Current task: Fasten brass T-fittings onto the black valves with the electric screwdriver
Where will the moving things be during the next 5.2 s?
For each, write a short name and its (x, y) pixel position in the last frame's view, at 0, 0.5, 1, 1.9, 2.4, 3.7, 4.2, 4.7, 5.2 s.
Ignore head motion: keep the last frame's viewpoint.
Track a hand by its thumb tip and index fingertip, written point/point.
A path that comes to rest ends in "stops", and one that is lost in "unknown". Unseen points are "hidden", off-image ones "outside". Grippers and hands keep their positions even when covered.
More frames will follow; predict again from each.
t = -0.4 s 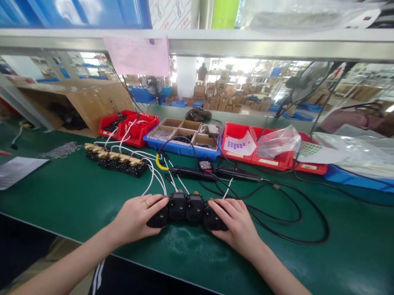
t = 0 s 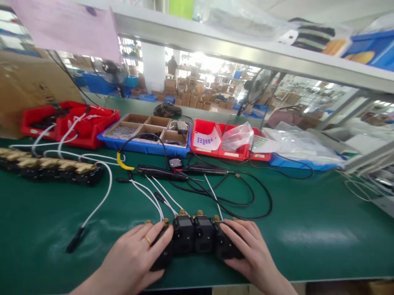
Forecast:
first row of black valves with brass fittings: (194, 236) (237, 226) (227, 220) (227, 220) (228, 220) (276, 219) hidden hidden hidden
second row of black valves with brass fittings: (46, 169) (46, 169) (46, 169) (46, 169) (46, 169) (46, 169) (46, 169) (46, 169) (59, 176)
black electric screwdriver with yellow cord guard: (161, 174) (161, 174) (170, 192) (162, 173) stops
black electric screwdriver with red tip: (206, 170) (206, 170) (216, 176) (217, 165) stops
left hand: (151, 258)/(173, 231) (213, 242)/(217, 214) (171, 195)/(173, 187) (184, 194)/(196, 192) (191, 204)/(199, 205) (233, 206)/(238, 204) unknown
right hand: (226, 246)/(221, 226) (261, 234)/(259, 214) (235, 183)/(229, 174) (234, 182)/(238, 181) (247, 192)/(249, 195) (241, 241)/(248, 218) (237, 207)/(236, 200) (130, 215)/(123, 204) (95, 190)/(110, 170)

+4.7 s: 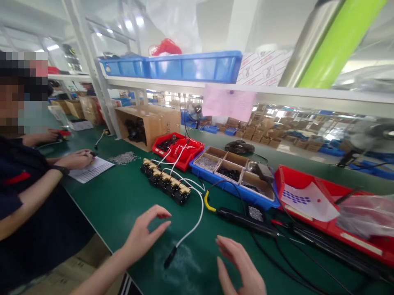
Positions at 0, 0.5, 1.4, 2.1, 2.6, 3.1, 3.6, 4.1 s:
second row of black valves with brass fittings: (165, 182) (166, 183) (164, 185) (172, 214) (208, 282) outside outside (256, 285)
left hand: (169, 220)/(169, 218) (148, 175)/(149, 159) (145, 176)/(155, 167) unknown
right hand: (222, 260)/(217, 241) (182, 204)/(193, 190) (174, 205)/(185, 185) (180, 255)/(188, 215) outside/(250, 289) outside/(320, 294) outside outside/(273, 253)

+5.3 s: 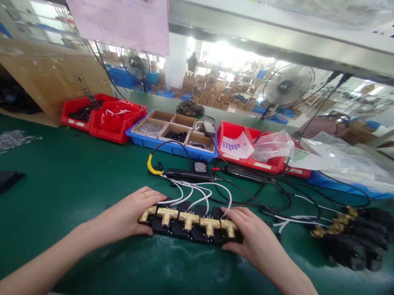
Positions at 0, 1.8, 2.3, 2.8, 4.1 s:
second row of black valves with brass fittings: (189, 225) (181, 211) (181, 211) (181, 211) (178, 209)
black electric screwdriver with yellow cord guard: (190, 176) hidden hidden hidden (393, 259)

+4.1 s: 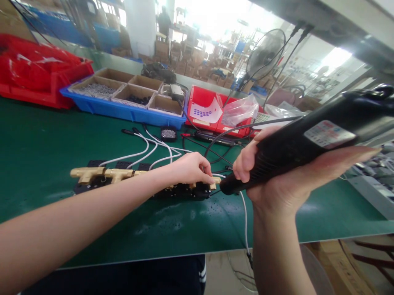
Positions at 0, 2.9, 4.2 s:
black electric screwdriver with yellow cord guard: (308, 143) (255, 146) (247, 143)
left hand: (216, 183)/(209, 182) (204, 182)/(204, 183) (193, 184)/(194, 183)

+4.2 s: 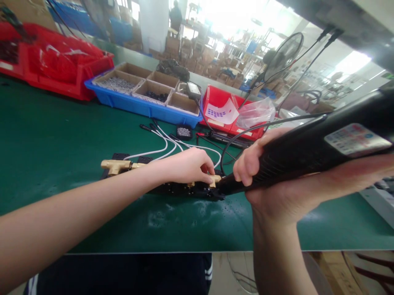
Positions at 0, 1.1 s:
black electric screwdriver with yellow cord guard: (314, 149) (305, 156)

